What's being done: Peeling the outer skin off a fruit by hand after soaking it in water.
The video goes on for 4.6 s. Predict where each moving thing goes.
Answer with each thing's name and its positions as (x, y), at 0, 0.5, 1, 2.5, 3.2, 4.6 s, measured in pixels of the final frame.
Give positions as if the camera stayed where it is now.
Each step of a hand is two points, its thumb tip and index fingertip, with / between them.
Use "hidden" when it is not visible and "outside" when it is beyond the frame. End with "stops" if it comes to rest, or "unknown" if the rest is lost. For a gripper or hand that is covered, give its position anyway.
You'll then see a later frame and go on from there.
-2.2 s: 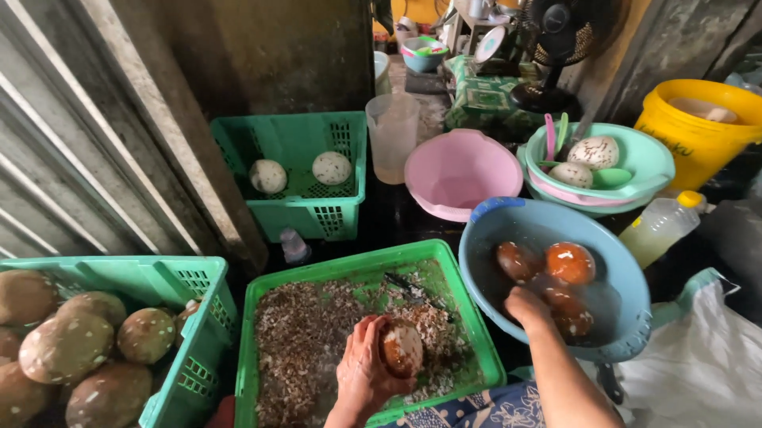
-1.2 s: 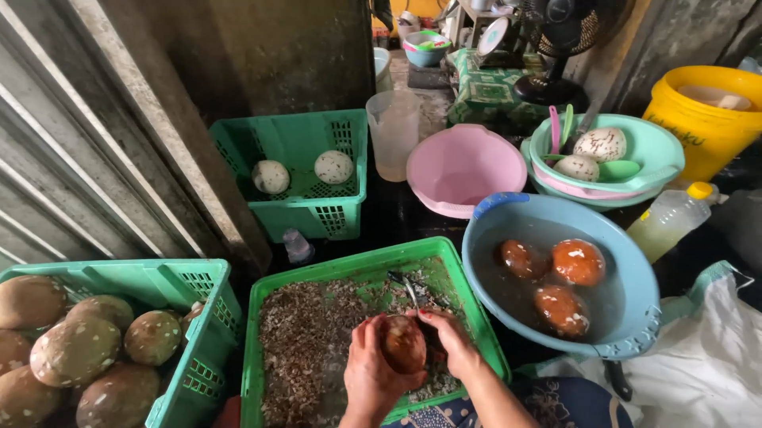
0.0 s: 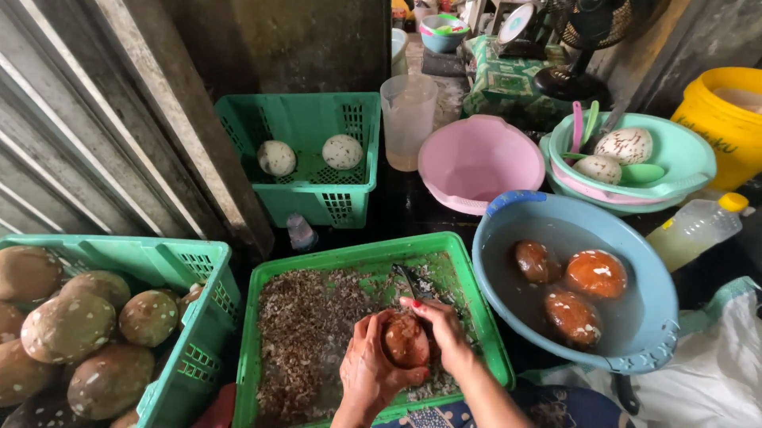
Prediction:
black-handled peeler: (412, 291) (400, 302) (378, 316) hidden (399, 305) (381, 348)
left hand: (422, 379)/(390, 315) (421, 376)/(390, 314) (423, 375)/(391, 313) (385, 336)/(389, 312) (421, 373)/(391, 311) (400, 353)/(394, 309)
right hand: (421, 304)/(401, 301) (403, 321)/(406, 319) (390, 332)/(390, 326) (406, 351)/(403, 348) (401, 319)/(405, 314) (391, 364)/(385, 342)

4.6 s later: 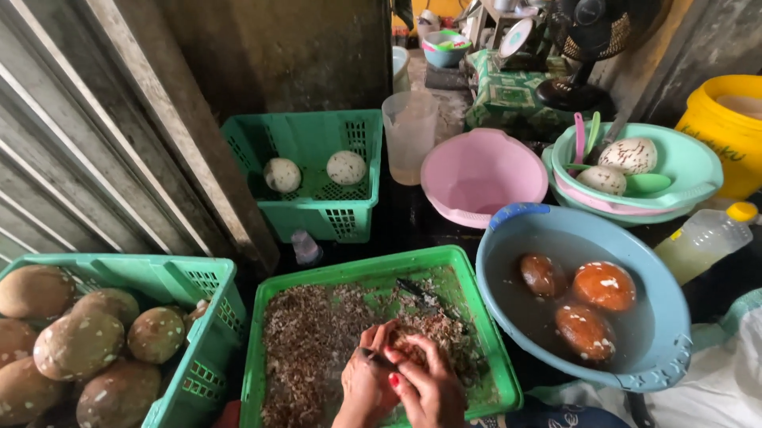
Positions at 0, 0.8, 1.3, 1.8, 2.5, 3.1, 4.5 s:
black-handled peeler: (383, 361) (385, 343) (410, 306) (411, 311) (417, 303) stops
left hand: (403, 367)/(397, 322) (410, 367)/(396, 322) (425, 392)/(394, 322) (426, 395)/(397, 325) (419, 382)/(396, 325) (426, 389)/(390, 319) (424, 387)/(392, 323)
right hand: (394, 378)/(388, 355) (396, 358)/(392, 338) (414, 325)/(409, 311) (415, 333)/(411, 335) (425, 323)/(411, 312) (415, 318)/(406, 318) (412, 319)/(407, 321)

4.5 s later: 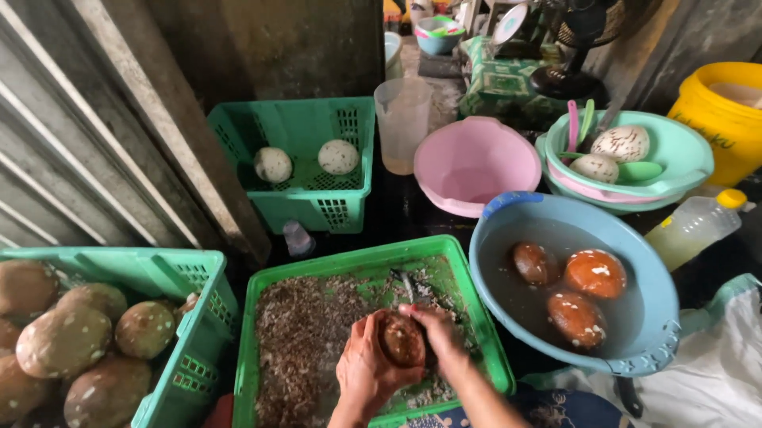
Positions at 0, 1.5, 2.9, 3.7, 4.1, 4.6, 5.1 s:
left hand: (418, 376)/(385, 314) (428, 375)/(392, 311) (425, 378)/(386, 303) (417, 368)/(385, 316) (406, 365)/(385, 306) (415, 381)/(385, 315) (415, 367)/(386, 311)
right hand: (405, 309)/(401, 311) (416, 310)/(407, 313) (414, 308)/(410, 319) (422, 314)/(409, 308) (400, 336)/(399, 329) (413, 311)/(401, 310) (418, 314)/(406, 311)

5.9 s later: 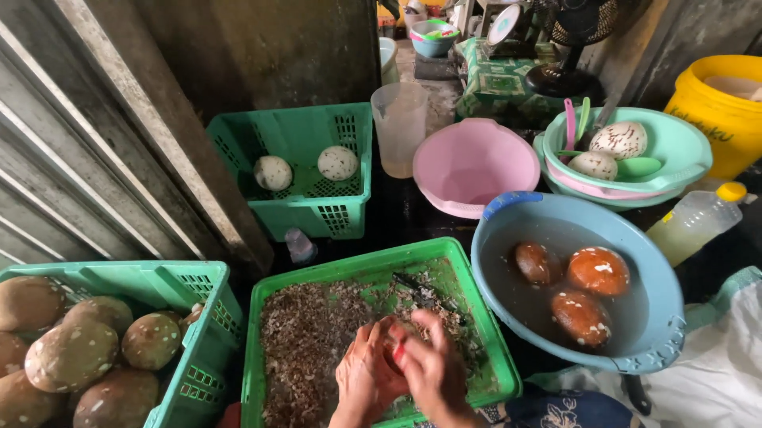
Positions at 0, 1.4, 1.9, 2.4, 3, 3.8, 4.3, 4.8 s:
black-handled peeler: hidden hidden (417, 308) (370, 348) (407, 306) (416, 302) stops
left hand: (412, 381)/(391, 318) (419, 382)/(388, 330) (420, 387)/(387, 322) (405, 366)/(390, 317) (415, 392)/(401, 326) (422, 387)/(402, 320) (416, 397)/(407, 326) (417, 381)/(390, 314)
right hand: (399, 350)/(398, 334) (391, 334)/(394, 327) (413, 330)/(406, 330) (385, 360)/(382, 337) (404, 316)/(400, 319) (408, 330)/(414, 318) (427, 318)/(415, 314) (412, 326)/(407, 326)

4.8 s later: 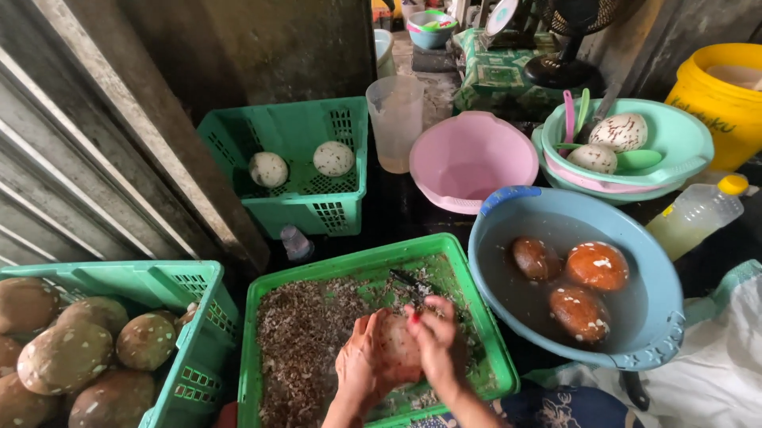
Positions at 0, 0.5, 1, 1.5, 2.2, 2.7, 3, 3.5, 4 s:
black-handled peeler: (415, 293) (412, 292) (409, 299) (383, 321) (428, 299) hidden hidden hidden (369, 355)
left hand: (414, 377)/(387, 310) (415, 385)/(397, 316) (420, 372)/(398, 313) (411, 346)/(391, 304) (405, 373)/(388, 313) (432, 374)/(393, 313) (434, 375)/(396, 309) (434, 365)/(383, 306) (413, 363)/(401, 314)
right hand: (409, 322)/(404, 322) (417, 311)/(404, 312) (411, 318)/(405, 313) (398, 332)/(395, 324) (435, 315)/(419, 310) (404, 336)/(407, 341) (410, 336)/(410, 336) (410, 330)/(409, 330) (385, 368)/(381, 344)

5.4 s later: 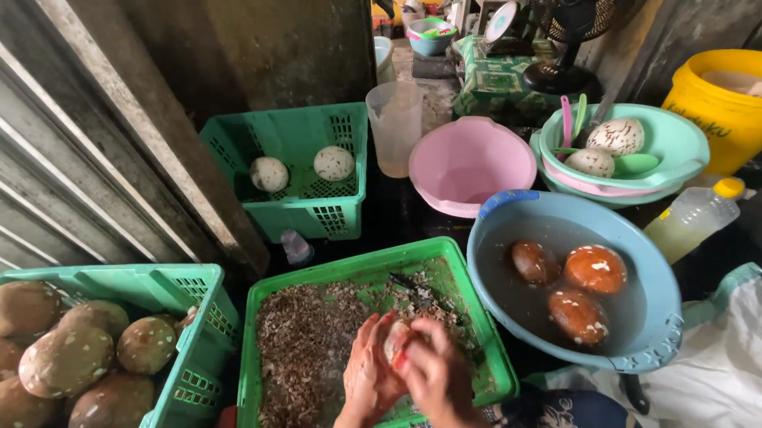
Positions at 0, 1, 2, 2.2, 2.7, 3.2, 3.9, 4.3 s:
black-handled peeler: hidden (404, 297) (426, 303) (381, 348) (407, 305) (423, 300) (380, 341) (382, 329)
left hand: (375, 350)/(393, 315) (425, 393)/(393, 318) (421, 397)/(397, 323) (410, 352)/(390, 317) (431, 376)/(395, 317) (430, 369)/(373, 325) (408, 348)/(397, 309) (422, 363)/(403, 314)
right hand: (404, 360)/(403, 347) (402, 303)/(423, 329) (430, 320)/(419, 315) (395, 358)/(394, 341) (409, 323)/(412, 309) (425, 316)/(412, 312) (392, 352)/(388, 334) (396, 340)/(393, 323)

